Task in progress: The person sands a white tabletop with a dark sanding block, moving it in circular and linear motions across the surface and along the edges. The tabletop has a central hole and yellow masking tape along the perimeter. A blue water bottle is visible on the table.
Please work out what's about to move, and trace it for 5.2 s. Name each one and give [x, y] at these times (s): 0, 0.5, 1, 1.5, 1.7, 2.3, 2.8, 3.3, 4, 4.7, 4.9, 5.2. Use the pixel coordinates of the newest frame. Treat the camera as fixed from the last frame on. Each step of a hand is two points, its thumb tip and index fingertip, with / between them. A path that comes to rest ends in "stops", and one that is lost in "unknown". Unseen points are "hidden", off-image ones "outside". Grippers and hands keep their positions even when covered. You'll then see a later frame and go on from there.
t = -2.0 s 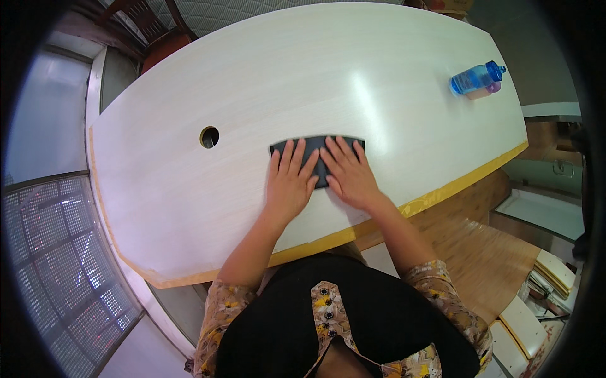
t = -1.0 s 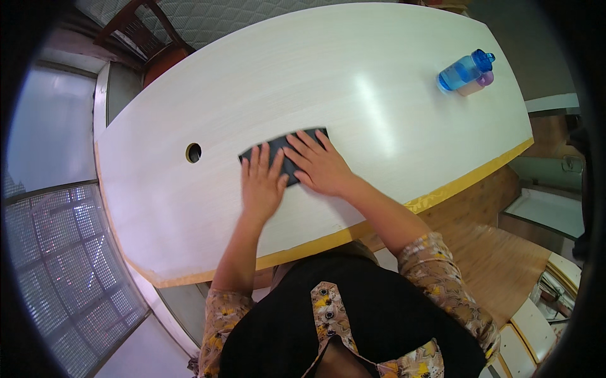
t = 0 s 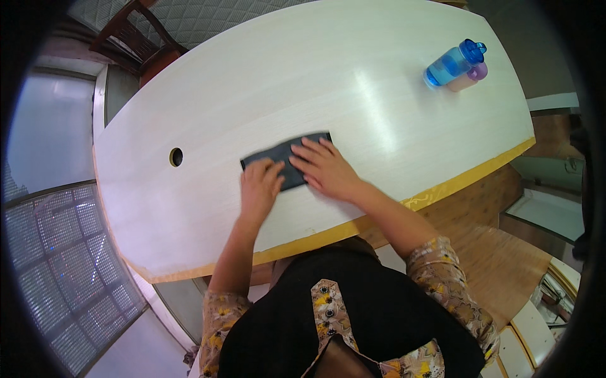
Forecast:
dark gray sanding pad: [288, 163] [283, 150] [297, 183] [288, 144] [285, 131] [300, 189] [287, 147] [301, 192] [315, 213] [319, 188] [326, 215] [375, 189]
left hand: [281, 180]/[281, 165] [276, 164]/[277, 149] [289, 193]/[292, 183] [281, 159]/[282, 139] [284, 145]/[280, 120] [300, 205]/[295, 175] [289, 169]/[282, 140] [302, 217]/[298, 185] [313, 236]/[313, 208] [313, 210]/[319, 183] [319, 236]/[327, 211] [360, 208]/[376, 187]
right hand: [306, 178]/[293, 159] [304, 153]/[289, 144] [319, 186]/[304, 180] [308, 148]/[294, 139] [299, 139]/[287, 122] [314, 207]/[301, 180] [299, 165]/[290, 136] [315, 208]/[302, 181] [327, 228]/[317, 202] [333, 204]/[324, 177] [338, 229]/[331, 205] [381, 201]/[380, 180]

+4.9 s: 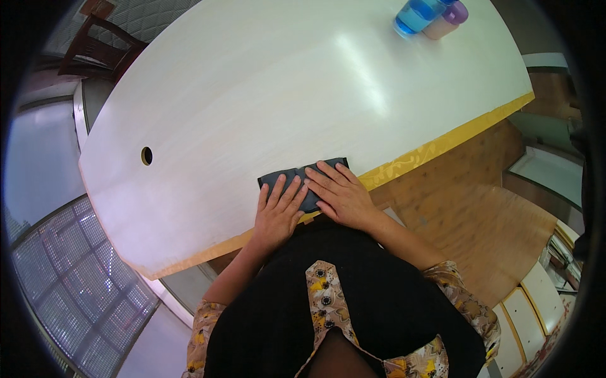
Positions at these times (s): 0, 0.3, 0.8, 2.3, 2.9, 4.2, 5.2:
dark gray sanding pad: [305, 189] [355, 155] [313, 189] [361, 168] [276, 207] [280, 199] [297, 195]
left hand: [302, 211]/[305, 184] [342, 177]/[356, 152] [296, 205]/[311, 186] [356, 192]/[376, 187] [273, 221]/[302, 221] [275, 217]/[309, 214] [292, 212]/[321, 203]
right hand: [320, 202]/[308, 178] [365, 168]/[360, 144] [316, 205]/[317, 183] [361, 177]/[371, 174] [279, 210]/[286, 209] [284, 204]/[290, 201] [307, 198]/[313, 194]

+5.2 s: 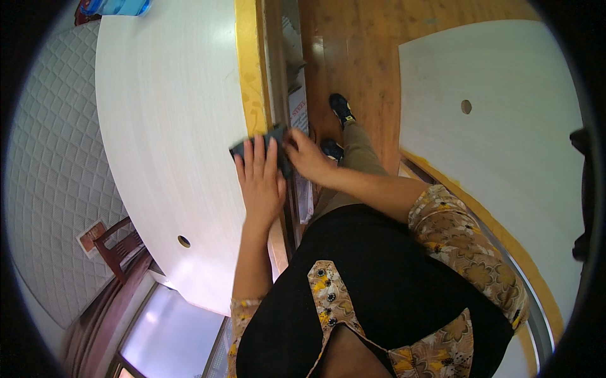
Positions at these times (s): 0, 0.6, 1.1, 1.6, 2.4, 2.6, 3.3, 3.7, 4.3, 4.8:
dark gray sanding pad: [263, 157] [261, 140] [251, 74] [245, 62] [247, 33] [252, 8] outside [249, 16] outside [250, 32]
left hand: [274, 171]/[272, 140] [276, 157]/[267, 123] [266, 88]/[260, 51] [257, 73]/[252, 35] [260, 41]/[270, 9] [262, 14]/outside outside [257, 24]/outside outside [259, 41]/[263, 6]
right hand: [281, 147]/[283, 138] [282, 139]/[284, 124] [273, 77]/[276, 66] [264, 62]/[268, 52] [267, 42]/[272, 32] [267, 18]/[270, 10] outside [265, 39]/[271, 16] [263, 1]/outside [269, 58]/[273, 34]

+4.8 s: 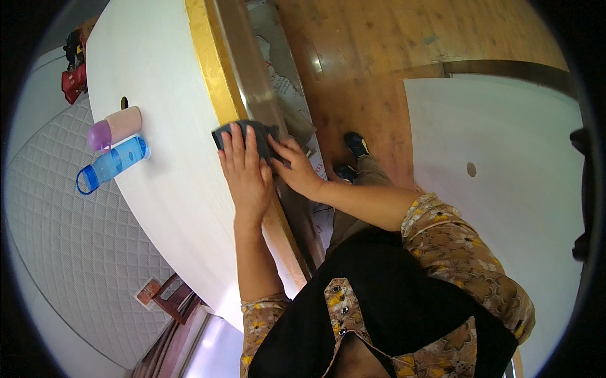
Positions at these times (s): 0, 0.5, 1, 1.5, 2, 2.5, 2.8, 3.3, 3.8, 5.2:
dark gray sanding pad: [247, 148] [257, 169] [262, 176] [270, 201] [257, 218] [256, 239] [227, 242] [269, 251] [233, 259] [265, 247]
left hand: [259, 161]/[249, 127] [268, 187]/[261, 158] [271, 190]/[262, 159] [282, 218]/[272, 194] [277, 226]/[251, 217] [271, 245]/[251, 245] [239, 247]/[223, 250] [284, 256]/[263, 262] [242, 264]/[230, 268] [285, 250]/[266, 260]
right hand: [271, 162]/[268, 136] [273, 169]/[268, 146] [281, 184]/[278, 163] [287, 198]/[278, 184] [272, 221]/[255, 216] [261, 238]/[254, 235] [227, 241]/[224, 242] [282, 250]/[272, 259] [243, 260]/[236, 265] [277, 251]/[263, 260]

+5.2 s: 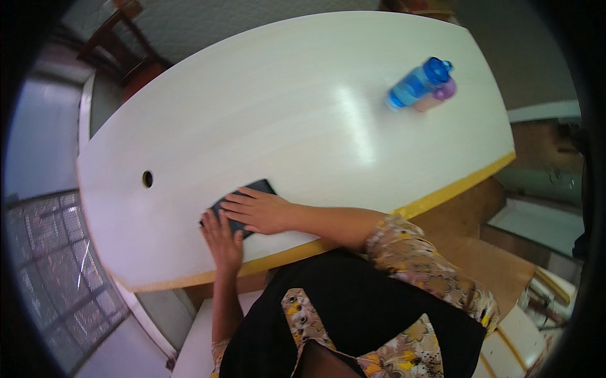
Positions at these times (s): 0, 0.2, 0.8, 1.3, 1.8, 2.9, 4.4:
dark gray sanding pad: [240, 210] [259, 231] [237, 168] [260, 228] [249, 156] [276, 135] [315, 216]
left hand: [239, 231]/[220, 211] [257, 245]/[236, 226] [230, 184]/[219, 161] [258, 238]/[239, 217] [244, 165]/[232, 144] [273, 149]/[259, 124] [312, 233]/[305, 205]
right hand: [246, 231]/[227, 213] [267, 250]/[246, 234] [242, 183]/[227, 167] [273, 247]/[253, 234] [256, 171]/[240, 156] [281, 152]/[264, 136] [327, 231]/[309, 220]

